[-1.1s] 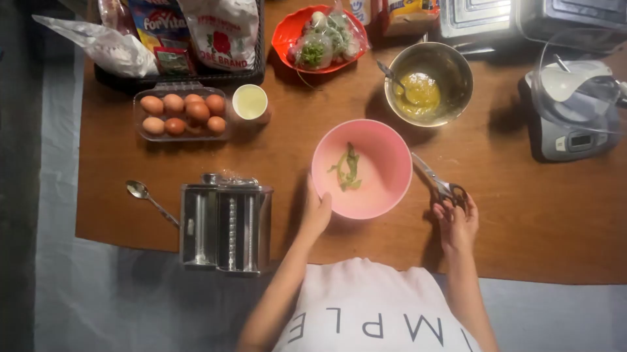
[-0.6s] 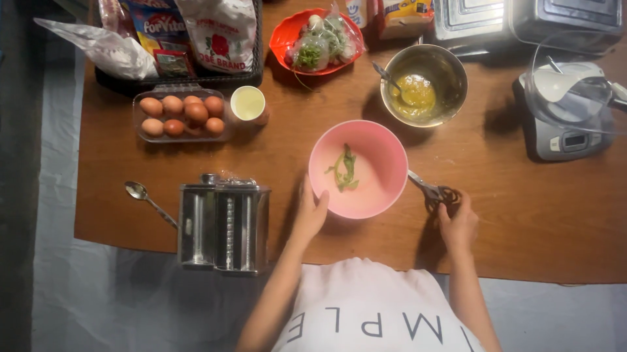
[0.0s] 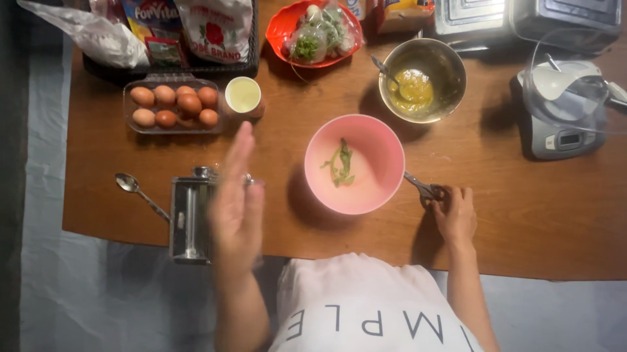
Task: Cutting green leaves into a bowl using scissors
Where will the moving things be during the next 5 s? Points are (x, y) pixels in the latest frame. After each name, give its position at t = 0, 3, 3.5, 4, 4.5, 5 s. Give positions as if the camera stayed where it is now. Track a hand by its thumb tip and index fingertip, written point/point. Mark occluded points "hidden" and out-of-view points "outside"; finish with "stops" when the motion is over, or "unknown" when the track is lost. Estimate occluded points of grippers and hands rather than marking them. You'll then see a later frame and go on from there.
black-handled scissors: (422, 188) (423, 185) (425, 187) (445, 177) (403, 170) (415, 147)
bunch of green leaves: (341, 164) (341, 164) (349, 160) (345, 155) (357, 155) (364, 158)
left hand: (260, 185)/(254, 139) (346, 147)/(350, 138) (344, 150)/(342, 147) (349, 155)/(350, 142) (364, 156)/(361, 145) (375, 164)/(372, 155)
right hand: (434, 204)/(445, 190) (444, 173)/(448, 169) (436, 204)/(441, 188) (434, 200)/(437, 175) (384, 187)/(391, 164) (380, 158)/(394, 134)

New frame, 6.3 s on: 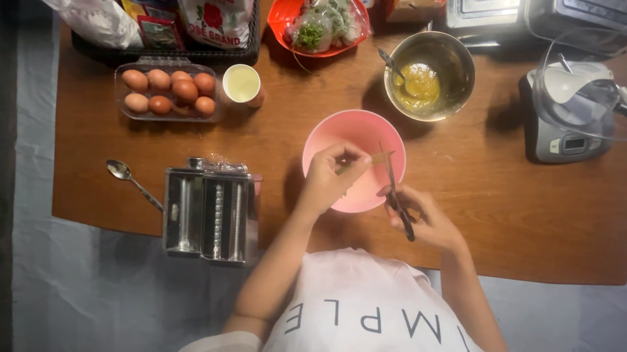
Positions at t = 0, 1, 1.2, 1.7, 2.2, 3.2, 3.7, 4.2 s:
black-handled scissors: (394, 191) (385, 186) (385, 186) (384, 185) (383, 186) (381, 188) stops
bunch of green leaves: (366, 161) (364, 165) (363, 165) (362, 167) (361, 169) (354, 177) (343, 176) (345, 169)
left hand: (369, 161)/(367, 157) (376, 170)/(375, 163) (375, 169)/(374, 152) (384, 162)/(386, 156) (380, 165)/(383, 159) (366, 165)/(368, 162) (357, 145)/(356, 138) (363, 161)/(360, 150)
right hand: (385, 221)/(380, 195) (377, 211)/(374, 191) (377, 211)/(373, 192) (376, 211)/(372, 193) (376, 211)/(370, 196) (399, 200)/(366, 199) (384, 203)/(370, 203) (370, 211)/(372, 194)

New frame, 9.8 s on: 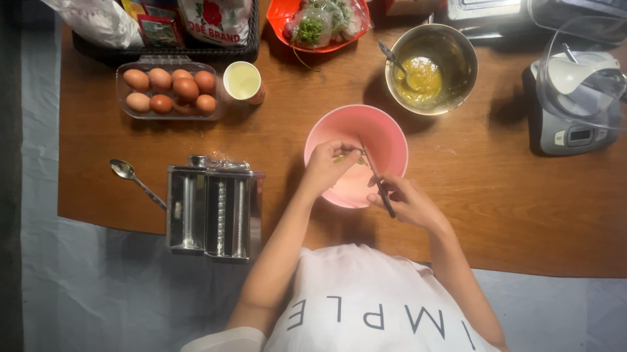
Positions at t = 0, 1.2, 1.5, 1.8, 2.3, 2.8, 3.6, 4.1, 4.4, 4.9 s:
black-handled scissors: (377, 180) (378, 181) (378, 181) (379, 180) (383, 184) (387, 181) (384, 178) (384, 180) (392, 169) (396, 136)
bunch of green leaves: (348, 158) (349, 160) (349, 161) (349, 160) (349, 160) (349, 158) (348, 140) (350, 144) (348, 147) (355, 150)
left hand: (359, 153)/(360, 146) (364, 154)/(364, 150) (364, 155)/(363, 151) (365, 154)/(363, 151) (363, 153)/(365, 146) (360, 151)/(363, 145) (336, 140)/(338, 138) (336, 143)/(337, 144) (357, 148)/(355, 145) (369, 150)/(370, 146)
right hand: (368, 198)/(370, 187) (370, 200)/(372, 191) (370, 201)/(372, 191) (371, 201)/(372, 190) (374, 201)/(375, 193) (376, 199)/(378, 191) (374, 196)/(375, 188) (372, 198)/(374, 189) (376, 188)/(381, 171) (370, 150)/(384, 129)

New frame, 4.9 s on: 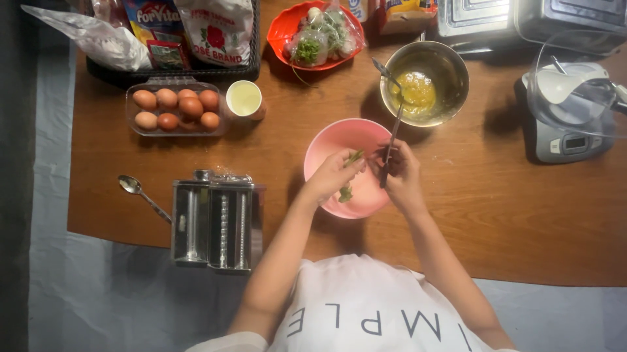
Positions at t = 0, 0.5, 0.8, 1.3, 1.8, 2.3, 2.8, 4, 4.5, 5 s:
black-handled scissors: (391, 147) (395, 141) (397, 140) (405, 140) (412, 141) (409, 142) (414, 138) (414, 141) (408, 148) (404, 144)
bunch of green leaves: (352, 161) (354, 162) (364, 159) (366, 154) (366, 156) (359, 174) (358, 171) (363, 169) stops

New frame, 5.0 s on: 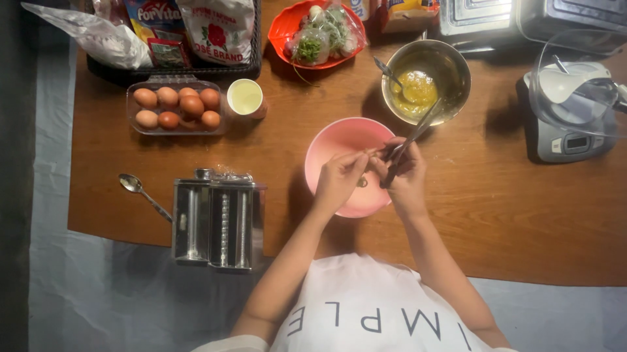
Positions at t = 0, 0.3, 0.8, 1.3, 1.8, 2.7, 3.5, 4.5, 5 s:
black-handled scissors: (407, 144) (406, 142) (403, 136) (411, 133) (417, 136) (401, 142) (401, 138) (389, 149) (393, 141)
bunch of green leaves: (367, 164) (369, 168) (371, 156) (369, 157) (371, 164) (369, 163) (366, 162) (357, 170) (350, 162)

